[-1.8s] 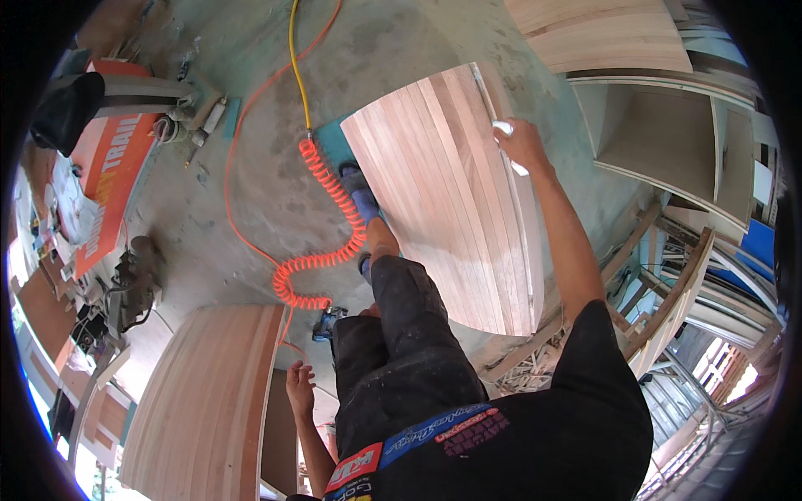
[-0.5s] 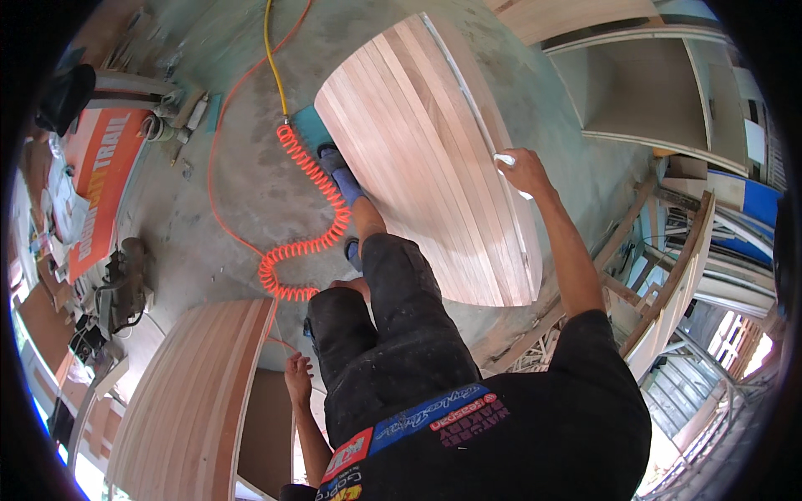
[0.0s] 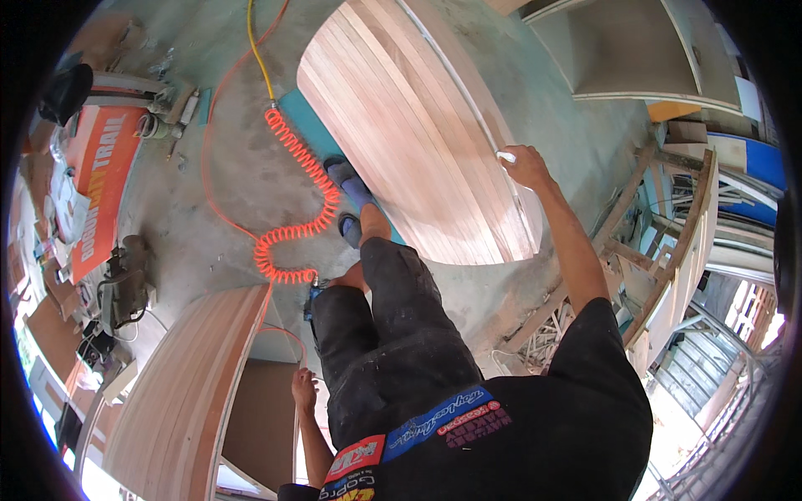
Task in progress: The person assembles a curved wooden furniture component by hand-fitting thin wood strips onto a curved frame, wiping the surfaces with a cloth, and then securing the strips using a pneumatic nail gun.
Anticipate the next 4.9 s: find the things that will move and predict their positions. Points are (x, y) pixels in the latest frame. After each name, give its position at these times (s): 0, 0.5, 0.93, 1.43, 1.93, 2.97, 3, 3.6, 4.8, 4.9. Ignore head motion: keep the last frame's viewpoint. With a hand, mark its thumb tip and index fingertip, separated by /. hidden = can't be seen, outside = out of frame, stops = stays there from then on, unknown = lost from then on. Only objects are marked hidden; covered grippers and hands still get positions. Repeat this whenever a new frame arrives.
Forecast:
white wiping cloth: (506, 158) (526, 207) (536, 244) (533, 281) (497, 205) (490, 262) (488, 262) (497, 281) (475, 223) (469, 221)
left hand: (306, 371)/(307, 369) (302, 352)/(301, 346) (319, 357)/(317, 352) (332, 357)/(331, 354) (309, 357)/(309, 354) (409, 32)/(409, 26) (425, 41)/(425, 33) (445, 70)/(454, 61) stops
right hand: (503, 159)/(504, 151) (522, 209)/(521, 199) (532, 244)/(530, 237) (531, 274)/(533, 272) (502, 173)/(499, 174) (515, 251)/(503, 250) (513, 255)/(501, 253) (516, 263)/(505, 270) (497, 215)/(486, 218) (492, 212)/(481, 217)

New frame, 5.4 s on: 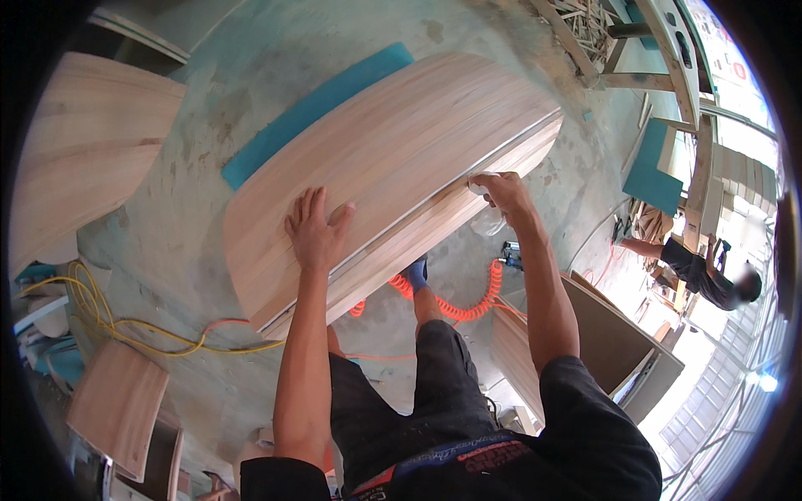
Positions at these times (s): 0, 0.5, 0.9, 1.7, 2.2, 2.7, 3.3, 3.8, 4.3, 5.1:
white wiping cloth: (485, 209) (398, 266) (324, 320) (218, 402) (221, 405) outside (677, 444) (685, 426) (693, 397) hidden
right hand: (475, 178)/(481, 191) (436, 209)/(441, 218) (384, 245)/(391, 247) (296, 312)/(303, 311) (281, 328)/(288, 322) (365, 370)/(370, 332) (532, 344)/(538, 338) (593, 359)/(590, 361) (617, 391)/(612, 399) (630, 250)/(627, 253)

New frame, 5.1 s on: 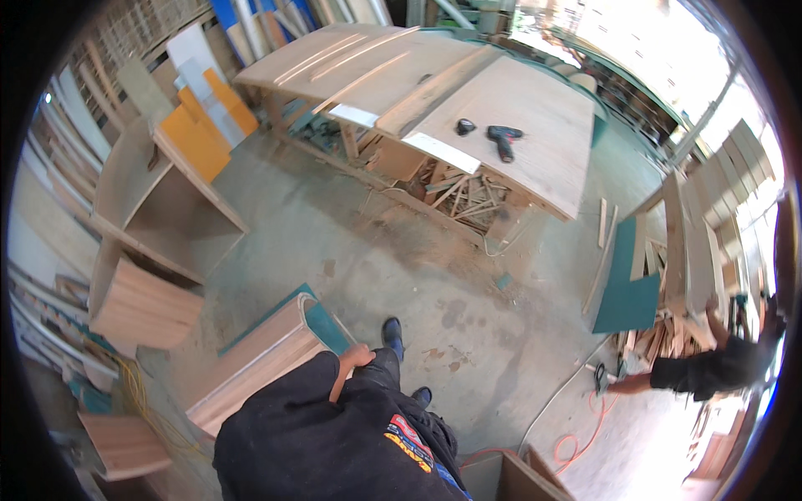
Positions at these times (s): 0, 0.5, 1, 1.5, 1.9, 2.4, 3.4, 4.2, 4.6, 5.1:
thin wood strip: (361, 81) (361, 81) (361, 81) (361, 85) (326, 86) (234, 107) (177, 258) (186, 324) (207, 341) (207, 360)
left hand: (374, 354)/(366, 356) (336, 286)/(333, 294) (298, 340)/(302, 346) (331, 295)/(331, 303) (336, 313)/(341, 319) (388, 312)/(389, 323) (259, 296)/(263, 293) (252, 324)/(259, 328) (263, 322)/(268, 329) (257, 331)/(262, 335)
right hand: (484, 423)/(490, 426) (496, 359)/(503, 361) (344, 127)/(351, 134) (320, 119)/(321, 128) (293, 122)/(290, 125) (250, 155)/(254, 157) (283, 220)/(285, 213) (284, 226)/(285, 227) (248, 189)/(249, 188) (227, 239)/(229, 240)

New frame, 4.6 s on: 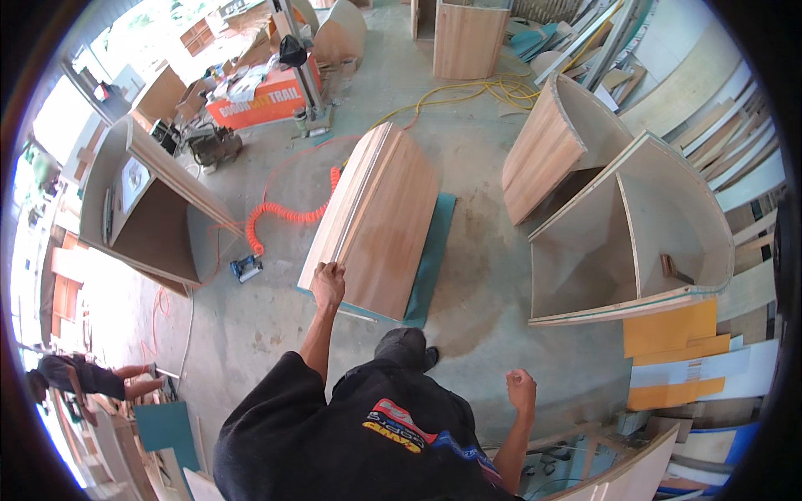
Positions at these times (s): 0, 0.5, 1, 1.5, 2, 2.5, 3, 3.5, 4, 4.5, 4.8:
thin wood strip: (355, 200) (373, 178) (386, 151) (392, 137) (372, 150) (367, 163) (367, 162) (365, 165) (364, 174) (366, 152) (370, 143)
left hand: (342, 268)/(337, 266) (353, 255)/(350, 255) (367, 212)/(364, 211) (372, 208)/(369, 204) (351, 229)/(346, 225) (342, 240)/(338, 241) (344, 240)/(339, 242) (349, 240)/(341, 239) (361, 199)/(349, 199) (381, 162)/(376, 162) (380, 162)/(376, 163)
right hand: (507, 374)/(512, 374) (482, 305)/(487, 304) (485, 186)/(490, 189) (420, 111)/(429, 111) (393, 122)/(395, 126) (390, 130)/(395, 133) stops

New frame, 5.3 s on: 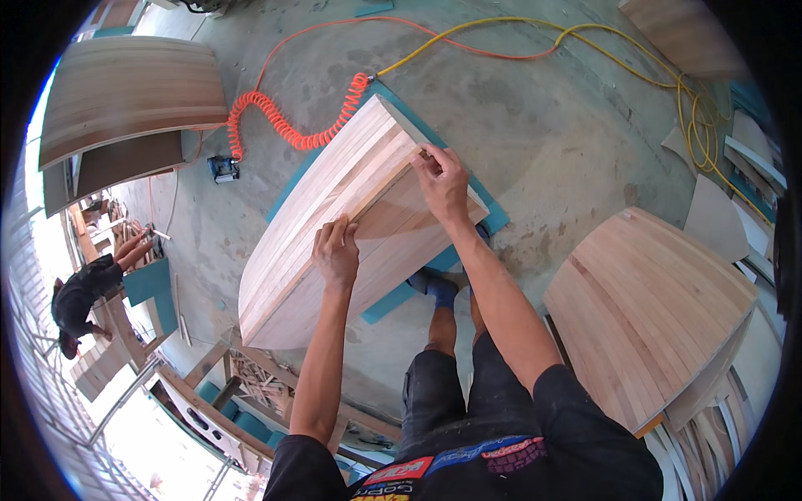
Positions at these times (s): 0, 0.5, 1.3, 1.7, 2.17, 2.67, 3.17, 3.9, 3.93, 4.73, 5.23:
thin wood strip: (332, 237) (339, 232) (324, 252) (338, 233) (293, 268) (292, 264) (300, 268) (304, 271) (302, 271) (302, 262) (302, 262)
left hand: (353, 223)/(346, 215) (352, 225)/(346, 215) (357, 226)/(352, 218) (318, 273)/(309, 267) (248, 325)/(254, 325) (249, 325)/(255, 324) (250, 324)/(256, 322) (254, 326)/(258, 323) (254, 327)/(258, 323) (426, 418)/(426, 416) (388, 406)/(391, 401)
right hand: (413, 157)/(422, 146) (413, 159)/(421, 148) (409, 158)/(412, 143) (396, 187)/(382, 178) (274, 315)/(261, 307) (267, 318)/(259, 315) (269, 317)/(262, 312) (269, 318)/(269, 314) (270, 318)/(269, 314) (404, 331)/(412, 315) (481, 274)/(489, 272)

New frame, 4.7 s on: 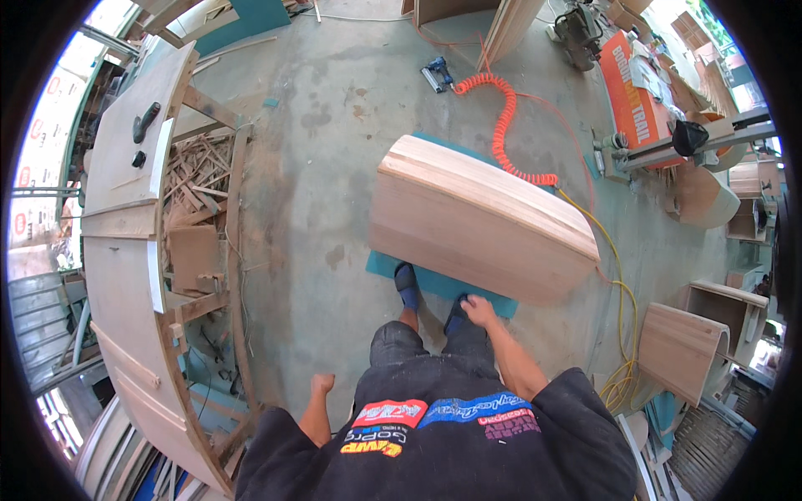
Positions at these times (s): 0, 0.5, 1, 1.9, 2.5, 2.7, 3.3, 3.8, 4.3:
blue pneumatic nail gun: (437, 75) (437, 75) (437, 75) (437, 75) (437, 75) (437, 75) (437, 73) (412, 60) (415, 46)
left hand: (334, 374)/(331, 372) (391, 337)/(388, 336) (337, 337)/(332, 333) (277, 258)/(276, 257) (293, 98)/(288, 108) (327, 65)/(316, 72) (339, 41)/(323, 36) (340, 44)/(325, 45) (331, 48)/(326, 51)
right hand: (462, 303)/(468, 299) (516, 321)/(516, 325) (477, 316)/(481, 318) (390, 217)/(390, 227) (372, 128)/(374, 135) (398, 116)/(400, 122) (441, 79)/(449, 73) (411, 67)/(418, 65) (405, 49)/(415, 53)

